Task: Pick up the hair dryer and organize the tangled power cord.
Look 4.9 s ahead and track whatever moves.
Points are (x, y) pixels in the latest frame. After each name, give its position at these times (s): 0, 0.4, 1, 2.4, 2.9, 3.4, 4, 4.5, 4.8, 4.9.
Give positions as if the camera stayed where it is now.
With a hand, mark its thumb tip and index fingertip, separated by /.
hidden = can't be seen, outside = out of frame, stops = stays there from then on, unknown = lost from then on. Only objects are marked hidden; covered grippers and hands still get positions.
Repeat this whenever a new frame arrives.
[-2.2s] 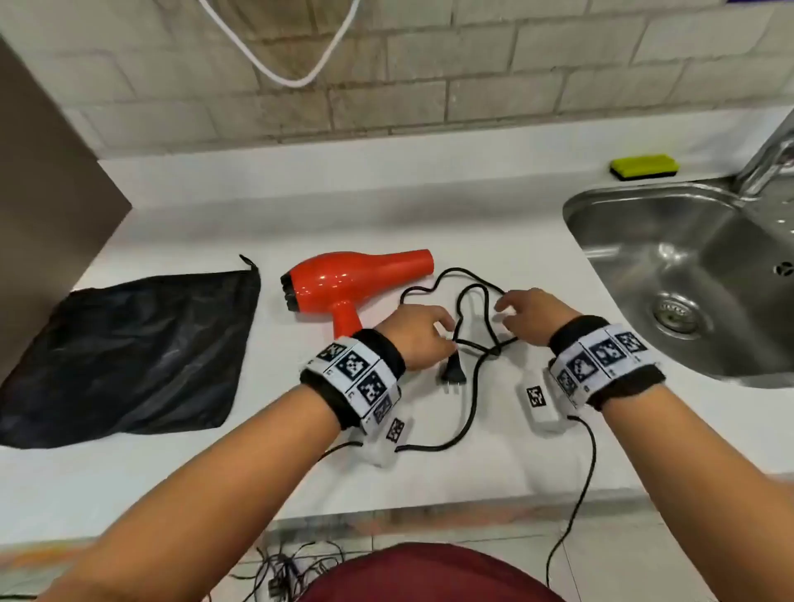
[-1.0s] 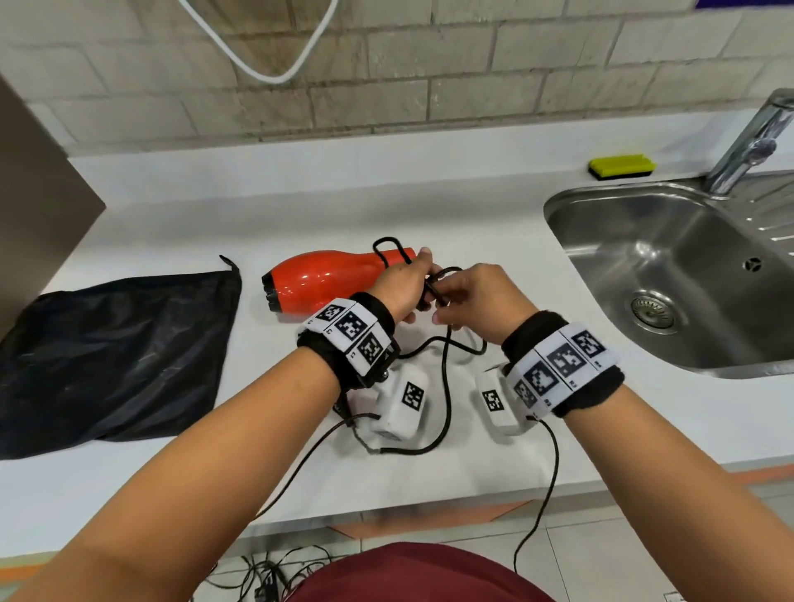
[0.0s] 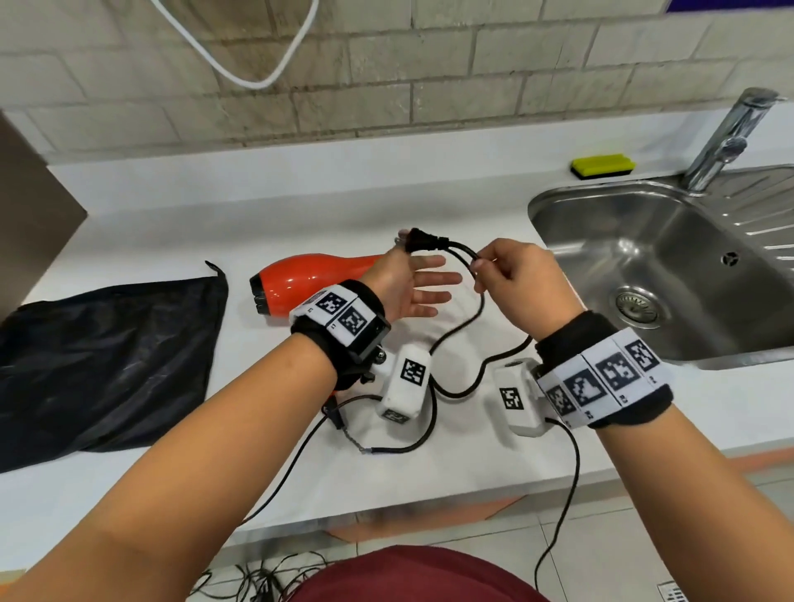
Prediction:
red hair dryer: (315, 276) (315, 276) (315, 276) (315, 276) (315, 276) (290, 299) (293, 323) (291, 299) (289, 294) (290, 292)
black power cord with plug: (475, 313) (439, 327) (433, 318) (414, 328) (446, 317) (449, 322) (408, 309) (395, 266) (354, 163) (346, 164)
left hand: (418, 235)/(445, 261) (368, 241)/(384, 257) (366, 261)/(366, 256) (377, 341)/(378, 339) (336, 379)/(352, 375) (330, 385)/(347, 366) (326, 271)/(331, 241) (303, 236)/(309, 198) (302, 172)/(302, 141) (289, 121)/(303, 132)
right hand: (477, 259)/(471, 268) (460, 262)/(453, 268) (486, 299)/(494, 303) (415, 288)/(401, 282) (386, 454)/(388, 448) (403, 423)/(396, 435) (377, 231)/(366, 211) (360, 181)/(354, 181) (349, 154)/(337, 150) (342, 154)/(332, 147)

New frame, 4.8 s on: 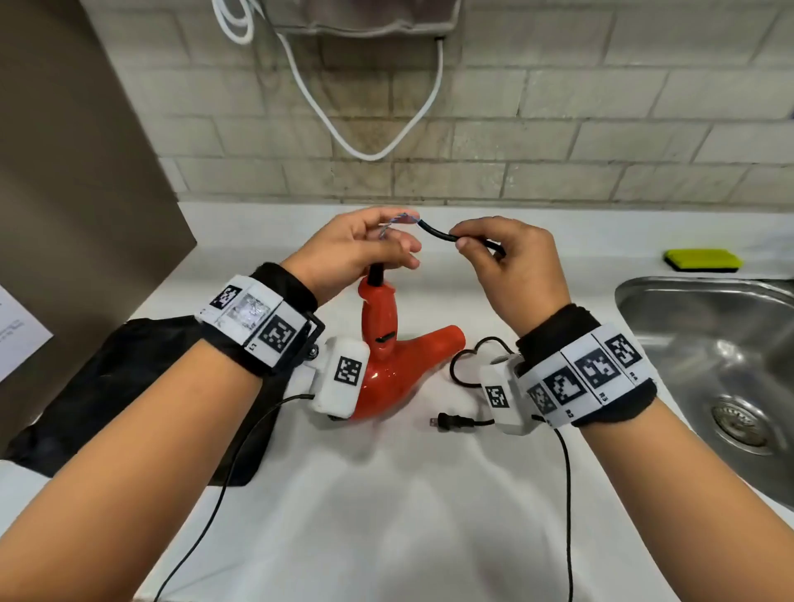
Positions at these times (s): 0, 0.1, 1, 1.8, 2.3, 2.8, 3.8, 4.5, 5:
red hair dryer: (386, 370) (387, 368) (393, 364) (395, 390) (390, 372) (394, 367) (386, 371) (391, 375) (393, 372)
black power cord with plug: (453, 238) (445, 238) (414, 262) (437, 227) (445, 250) (448, 256) (411, 246) (393, 252) (418, 245)
left hand: (413, 250)/(418, 222) (412, 204)/(422, 214) (378, 177)/(411, 182) (400, 153)/(460, 236) (416, 179)/(448, 226) (425, 194)/(437, 238) (364, 182)/(407, 188) (393, 179)/(420, 196) (415, 163)/(451, 271)
right hand: (460, 237)/(448, 231) (453, 235)/(443, 228) (423, 318)/(412, 276) (408, 200)/(418, 176) (441, 181)/(437, 210) (433, 197)/(419, 204) (423, 313)/(410, 290) (415, 309)/(394, 285) (395, 256)/(420, 208)

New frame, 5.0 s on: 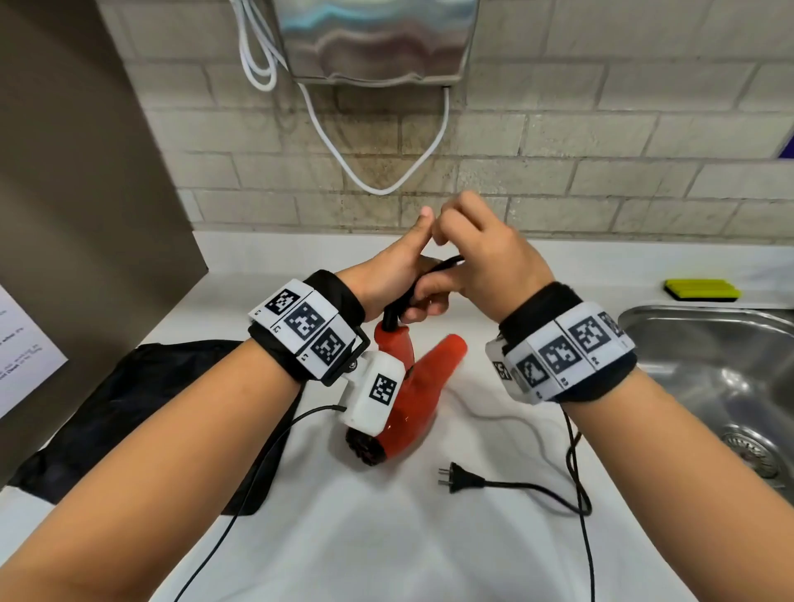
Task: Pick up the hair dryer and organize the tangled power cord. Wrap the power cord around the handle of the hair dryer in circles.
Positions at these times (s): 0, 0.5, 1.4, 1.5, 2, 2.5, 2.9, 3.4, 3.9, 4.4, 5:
black power cord with plug: (428, 276) (433, 291) (416, 285) (415, 285) (421, 286) (439, 287) (452, 297) (450, 298) (440, 296) (448, 285) (440, 278)
left hand: (428, 202)/(462, 302) (431, 238)/(440, 281) (413, 238)/(430, 270) (412, 246)/(430, 273) (422, 240)/(414, 269) (434, 236)/(424, 270) (431, 242)/(425, 275) (431, 241)/(425, 278) (439, 238)/(430, 276) (457, 246)/(460, 271) (438, 250)/(432, 268)
right hand: (409, 288)/(434, 243) (449, 255)/(440, 268) (437, 257)/(426, 243) (435, 257)/(422, 240) (436, 258)/(421, 246) (451, 312)/(452, 317) (494, 491)/(484, 474) (488, 411)/(485, 413) (471, 304)/(463, 309) (477, 281)/(488, 268) (474, 283)/(467, 281)

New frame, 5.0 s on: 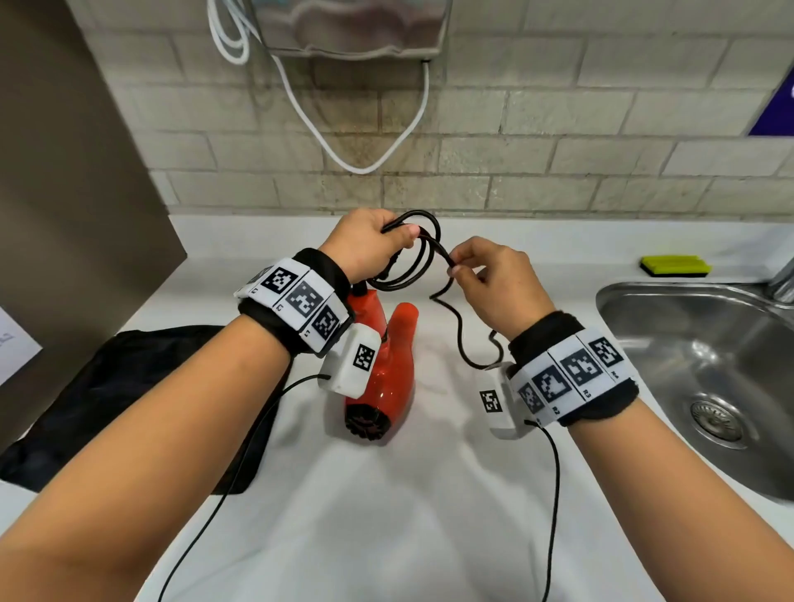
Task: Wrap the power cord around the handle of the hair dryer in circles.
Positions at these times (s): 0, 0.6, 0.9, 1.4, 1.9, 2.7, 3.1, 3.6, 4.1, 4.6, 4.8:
black power cord with plug: (422, 254) (415, 258) (416, 264) (415, 272) (423, 255) (424, 246) (415, 246) (424, 249) (423, 250) (415, 258) (413, 257)
left hand: (419, 226)/(413, 245) (418, 225)/(395, 249) (409, 227)/(396, 248) (415, 235)/(411, 257) (401, 211)/(400, 240) (398, 201)/(403, 228) (371, 202)/(395, 227) (394, 220)/(416, 233) (387, 195)/(411, 235) (386, 197)/(402, 239) (393, 197)/(408, 235)
right hand: (455, 259)/(448, 257) (453, 219)/(452, 216) (447, 265)/(419, 235) (439, 243)/(407, 237) (494, 316)/(484, 319) (427, 279)/(423, 276) (472, 324)/(462, 330) (473, 340)/(463, 315) (434, 285)/(425, 285) (464, 276)/(441, 254) (444, 216)/(426, 208)

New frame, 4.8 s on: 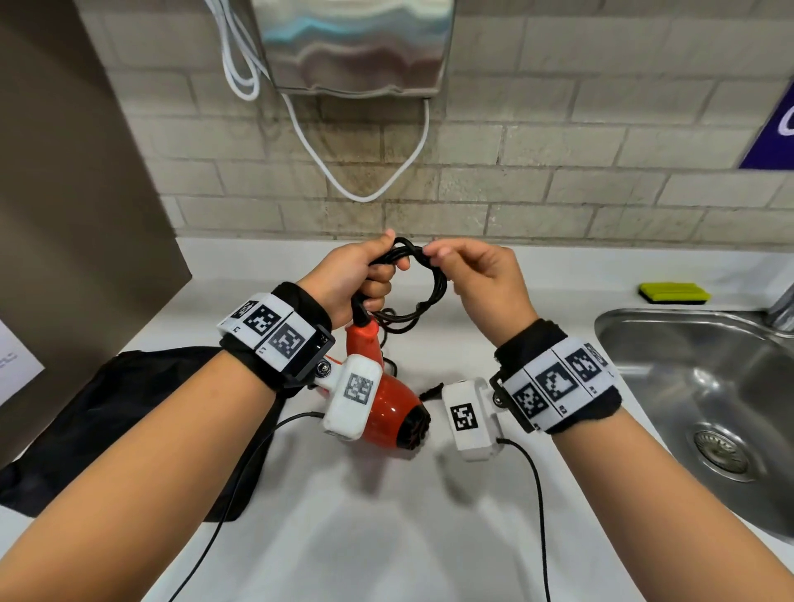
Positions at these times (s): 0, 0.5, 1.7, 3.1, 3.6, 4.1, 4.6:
black power cord with plug: (409, 285) (414, 295) (417, 293) (407, 275) (403, 281) (405, 285) (405, 303)
left hand: (391, 228)/(405, 265) (406, 241)/(406, 275) (421, 275)/(428, 306) (399, 237)/(412, 251) (403, 227)/(413, 257) (408, 232)/(406, 267) (404, 241)/(402, 274)
right hand: (440, 247)/(422, 240) (397, 298)/(388, 281) (443, 221)/(431, 247) (417, 268)/(404, 251) (402, 277)/(398, 260) (399, 289)/(399, 274) (441, 407)/(440, 397)

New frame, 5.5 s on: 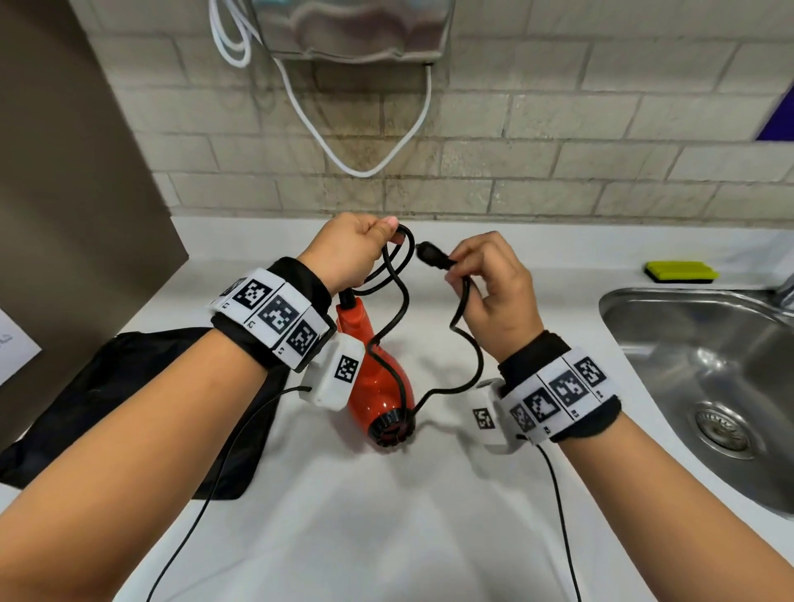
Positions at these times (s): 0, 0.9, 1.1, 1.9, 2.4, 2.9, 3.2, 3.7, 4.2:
black power cord with plug: (402, 283) (414, 295) (415, 300) (406, 276) (410, 276) (413, 282) (399, 286) (401, 286) (410, 287)
left hand: (394, 215)/(405, 243) (416, 234)/(413, 253) (417, 234)/(420, 258) (388, 214)/(386, 245) (401, 215)/(397, 247) (405, 221)/(395, 250) (386, 221)/(380, 254) (395, 219)/(396, 257) (406, 236)/(392, 263)
right hand: (457, 270)/(451, 271) (420, 270)/(410, 217) (420, 287)/(408, 258) (493, 364)/(498, 369) (410, 301)/(391, 285) (411, 298)/(403, 296) (479, 338)/(471, 338) (467, 326)/(457, 305) (441, 290)/(436, 288)

